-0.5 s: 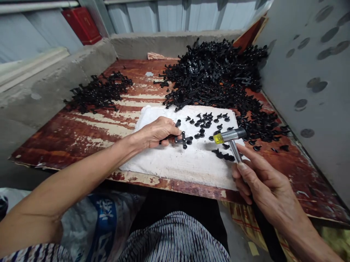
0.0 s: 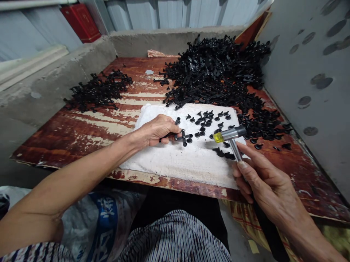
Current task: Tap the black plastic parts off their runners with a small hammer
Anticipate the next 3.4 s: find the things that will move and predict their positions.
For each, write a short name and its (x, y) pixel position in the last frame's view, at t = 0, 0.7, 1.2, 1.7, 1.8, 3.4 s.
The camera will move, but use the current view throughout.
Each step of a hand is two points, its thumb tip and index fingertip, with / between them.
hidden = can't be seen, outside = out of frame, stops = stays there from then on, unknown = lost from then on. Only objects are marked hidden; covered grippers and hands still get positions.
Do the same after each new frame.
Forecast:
small hammer with yellow tip: (239, 159) (206, 143) (217, 136) (209, 142) (229, 139) hidden
black plastic branched runner: (178, 138) (178, 139) (179, 139) (180, 139) (180, 140) (183, 144)
left hand: (180, 132)/(176, 129) (180, 132)/(178, 132) (183, 135)/(178, 130) (182, 136)/(176, 132) (183, 136)/(177, 132) (185, 141)/(178, 142)
right hand: (239, 161)/(233, 144) (219, 157)/(202, 135) (227, 153)/(212, 124) (221, 155)/(206, 130) (227, 153)/(215, 124) unknown

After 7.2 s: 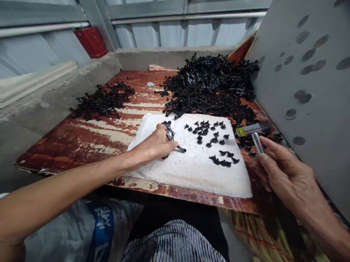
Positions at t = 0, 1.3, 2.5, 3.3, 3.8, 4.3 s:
small hammer with yellow tip: (261, 153) (268, 160) (267, 159) (241, 139) (225, 139) (261, 153)
black plastic branched runner: (172, 138) (190, 148) (192, 148) stops
left hand: (176, 143)/(171, 131) (196, 140)/(189, 146) (196, 141)/(189, 146) (197, 143)/(190, 149) (196, 144)/(189, 149) (191, 151)/(203, 146)
right hand: (257, 154)/(256, 138) (262, 155)/(259, 148) (260, 155)/(255, 147) (239, 149)/(230, 124) (232, 153)/(217, 132) (258, 153)/(256, 139)

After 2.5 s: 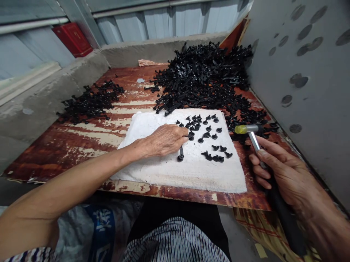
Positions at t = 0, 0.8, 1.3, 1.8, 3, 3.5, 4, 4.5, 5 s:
small hammer with yellow tip: (259, 152) (227, 133) (214, 134) (253, 146) (262, 154) (260, 151) (263, 151) (265, 152) (236, 165)
black plastic branched runner: (181, 146) (184, 149) (185, 149) (182, 148) (130, 116) hidden hidden hidden hidden
black plastic branched runner: hidden hidden hidden hidden hidden hidden (164, 115) (176, 143) (188, 161)
left hand: (185, 138)/(178, 144) (186, 140)/(180, 147) (186, 141)/(180, 147) (180, 149)/(192, 143) (135, 98)/(139, 102) (162, 101)/(160, 103) (171, 115)/(167, 110) (184, 144)/(177, 145) (191, 159)/(191, 163)
right hand: (251, 148)/(248, 139) (226, 145)/(215, 118) (221, 148)/(205, 127) (249, 147)/(247, 131) (257, 148)/(252, 142) (257, 148)/(255, 141) unknown

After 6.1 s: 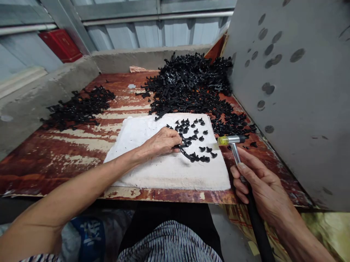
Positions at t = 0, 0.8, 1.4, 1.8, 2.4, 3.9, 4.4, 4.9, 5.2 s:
small hammer with yellow tip: (240, 164) (239, 164) (224, 150) (207, 143) (208, 141) (212, 156) (208, 148) (190, 149) (204, 151)
black plastic branched runner: (182, 148) (183, 147) (183, 146) (182, 147) (182, 149) (174, 155) (164, 156) (163, 153) (163, 151)
left hand: (180, 140)/(181, 146) (181, 140)/(182, 145) (179, 141)/(177, 146) (179, 141)/(176, 147) (179, 143)/(176, 148) (176, 153)/(174, 149) (168, 153)/(165, 151) (166, 150)/(165, 146) (165, 150)/(163, 145)
right hand: (236, 162)/(234, 147) (235, 163)/(233, 147) (224, 157)/(214, 135) (219, 153)/(205, 132) (217, 154)/(203, 133) (203, 154)/(205, 155) (197, 146)/(196, 149) (181, 148)/(181, 148) (192, 148)/(190, 150)

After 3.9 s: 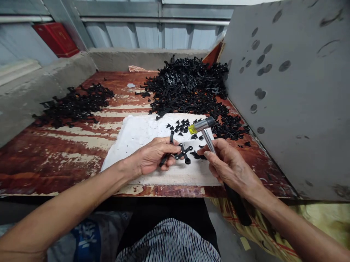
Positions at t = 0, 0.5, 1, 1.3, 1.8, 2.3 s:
small hammer with yellow tip: (213, 153) (210, 146) (193, 146) (206, 148) (211, 166) (209, 167)
black plastic branched runner: (177, 152) (167, 153) stops
left hand: (179, 150)/(177, 147) (171, 150)/(168, 149) (169, 148)/(168, 144) stops
right hand: (205, 151)/(206, 152) (200, 144)/(197, 147) (184, 145)/(184, 146) (195, 145)/(193, 147) (201, 163)/(201, 165) (201, 165)/(198, 168)

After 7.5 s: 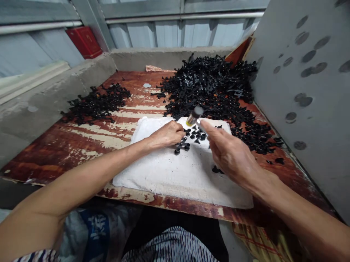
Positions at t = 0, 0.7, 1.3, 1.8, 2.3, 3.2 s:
small hammer with yellow tip: hidden (202, 131) (214, 143) (223, 154) (226, 165) (255, 187)
black plastic branched runner: (182, 144) (181, 144) (184, 148) (192, 153) (187, 150) (187, 145)
left hand: (183, 136)/(179, 140) (183, 136)/(178, 140) (188, 140)/(185, 142) (183, 139)/(181, 145) (190, 144)/(188, 149) (189, 141)/(185, 145)

